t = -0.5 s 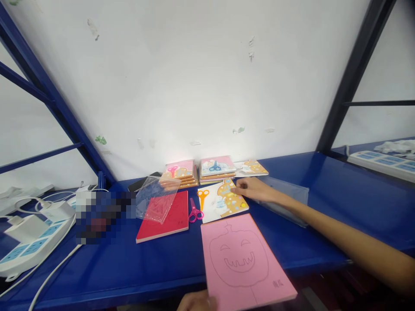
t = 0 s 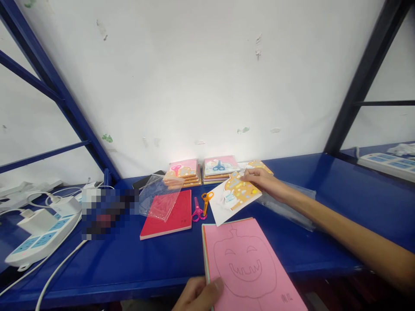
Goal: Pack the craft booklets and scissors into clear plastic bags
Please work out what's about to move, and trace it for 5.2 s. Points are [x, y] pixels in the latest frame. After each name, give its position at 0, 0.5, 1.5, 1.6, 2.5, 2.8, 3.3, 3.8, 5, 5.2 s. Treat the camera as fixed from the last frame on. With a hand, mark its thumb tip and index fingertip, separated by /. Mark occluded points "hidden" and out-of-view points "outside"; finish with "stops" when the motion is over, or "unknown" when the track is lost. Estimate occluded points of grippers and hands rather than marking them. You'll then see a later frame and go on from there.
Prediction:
pink craft paper stack: hidden [189, 205] [218, 205] [218, 202] [217, 211] [217, 209] [217, 209] [218, 212] [227, 226] [219, 223]
orange rabbit cover card: [234, 198] [246, 178] [234, 202] [235, 202] [230, 210] [231, 209] [232, 210] [233, 212] [246, 229] [233, 226]
clear plastic bag: [292, 206] [292, 206] [292, 206] [292, 206] [292, 206] [292, 206] [292, 206] [292, 206] [277, 250] [275, 257]
right hand: [239, 179]/[250, 183] [255, 161]/[267, 168] [237, 185]/[240, 183] [238, 191]/[231, 173] [239, 211]/[225, 200] [237, 210]/[226, 200] [236, 213]/[224, 201] [246, 189]/[239, 194] unknown

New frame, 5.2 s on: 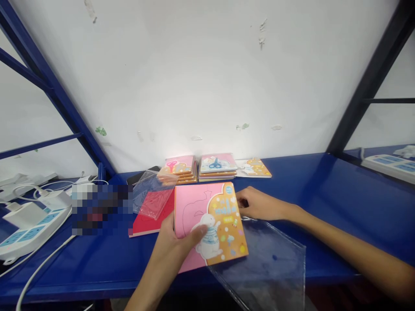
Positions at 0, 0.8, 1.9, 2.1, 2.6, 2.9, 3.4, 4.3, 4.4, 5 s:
pink craft paper stack: [209, 225] [198, 224] [197, 228] [198, 228] [199, 225] [196, 222] [193, 220] [196, 219] [195, 220] [194, 232]
orange rabbit cover card: [224, 228] [213, 230] [213, 236] [213, 237] [214, 233] [211, 228] [208, 225] [210, 223] [210, 225] [209, 238]
clear plastic bag: [265, 266] [273, 262] [269, 258] [269, 257] [267, 249] [262, 242] [258, 242] [263, 238] [263, 238] [262, 245]
left hand: [211, 220]/[203, 209] [201, 222]/[196, 207] [200, 223]/[195, 208] [201, 224]/[197, 209] [203, 223]/[197, 206] [199, 219]/[194, 209] [196, 215]/[190, 204] [197, 215]/[193, 204] [197, 215]/[191, 203] [193, 219]/[176, 188]
right hand: [231, 214]/[239, 217] [230, 208]/[229, 208] [233, 209]/[226, 194] [233, 205]/[229, 194] [232, 200]/[231, 195] [231, 213]/[232, 208] [237, 237]/[242, 231] [236, 243]/[246, 234] [235, 242]/[245, 234] [225, 215]/[240, 220]

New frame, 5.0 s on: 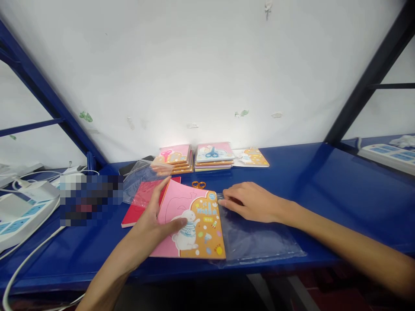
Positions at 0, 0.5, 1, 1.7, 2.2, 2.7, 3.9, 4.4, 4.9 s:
pink craft paper stack: [188, 222] [187, 225] [192, 224] [193, 222] [193, 224] [194, 223] [212, 238] [203, 186] [208, 201]
orange rabbit cover card: [204, 228] [202, 231] [208, 230] [209, 228] [208, 230] [209, 228] [226, 249] [217, 208] [207, 216]
clear plastic bag: [258, 233] [258, 234] [260, 233] [257, 228] [257, 228] [256, 225] [273, 256] [239, 222] [209, 204]
left hand: [187, 210]/[169, 178] [186, 213]/[167, 182] [193, 210]/[174, 183] [193, 211]/[172, 183] [194, 212]/[174, 184] [193, 210]/[174, 184] [210, 223]/[187, 180] [179, 208]/[176, 174] [187, 202]/[182, 184]
right hand: [221, 205]/[236, 210] [225, 202]/[233, 208] [223, 200]/[233, 207] [229, 266]/[242, 235] [230, 274]/[242, 249] [228, 256]/[241, 251] [236, 209]/[233, 212] [237, 182]/[223, 174] [230, 184]/[225, 172]

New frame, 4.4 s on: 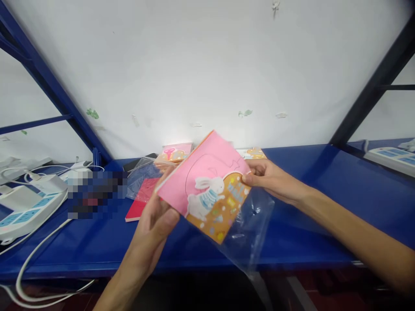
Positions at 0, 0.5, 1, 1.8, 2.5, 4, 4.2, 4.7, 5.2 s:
pink craft paper stack: [206, 184] [211, 199] [170, 200] [198, 210] [195, 210] [193, 211] [193, 211] [194, 210] [234, 233]
orange rabbit cover card: [219, 206] [210, 213] [169, 217] [195, 223] [193, 223] [193, 223] [192, 224] [192, 225] [236, 247]
clear plastic bag: [240, 220] [212, 202] [172, 197] [199, 207] [197, 207] [194, 209] [194, 210] [195, 209] [234, 233]
orange scissors: hidden hidden hidden hidden [218, 154] [196, 190] [188, 202] [192, 222] [233, 236]
left hand: [183, 204]/[179, 172] [191, 199]/[185, 182] [135, 185]/[129, 169] [169, 188]/[171, 187] [170, 191]/[174, 187] [166, 190]/[173, 181] [169, 192]/[175, 184] [172, 195]/[175, 181] [199, 210]/[202, 193]
right hand: [239, 181]/[226, 174] [232, 183]/[227, 171] [231, 188]/[220, 183] [218, 187]/[209, 181] [224, 155]/[227, 160] [199, 188]/[211, 194] [191, 199]/[213, 208] [206, 194]/[199, 167] [231, 196]/[227, 198]

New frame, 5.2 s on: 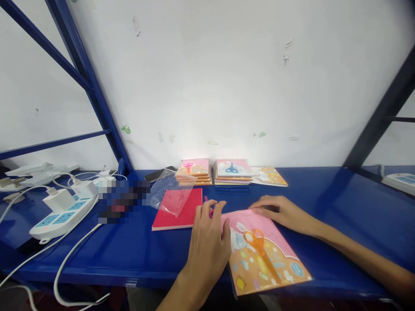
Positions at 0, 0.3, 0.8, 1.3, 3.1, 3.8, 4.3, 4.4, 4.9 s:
pink craft paper stack: [261, 248] [261, 247] [262, 249] [262, 249] hidden [235, 163] stops
orange rabbit cover card: [268, 176] [268, 176] [268, 176] [268, 176] [268, 176] [268, 176] [267, 173] [266, 172] [289, 159]
orange rabbit cover card: [265, 263] [266, 261] [267, 262] [267, 263] hidden [237, 166] stops
clear plastic bag: [261, 248] [261, 247] [262, 249] [262, 249] hidden [235, 163] stops
orange scissors: [261, 251] [262, 250] [262, 249] [262, 249] hidden [236, 163] stops
left hand: [226, 221]/[228, 205] [237, 236]/[241, 225] [237, 233]/[236, 216] [237, 232]/[244, 228] [225, 227]/[231, 213] [183, 218]/[188, 228] [190, 231]/[198, 225] [189, 232]/[198, 225] [207, 223]/[210, 219]
right hand: [256, 210]/[250, 212] [257, 210]/[250, 212] [265, 211]/[258, 215] [267, 218]/[254, 220] unknown

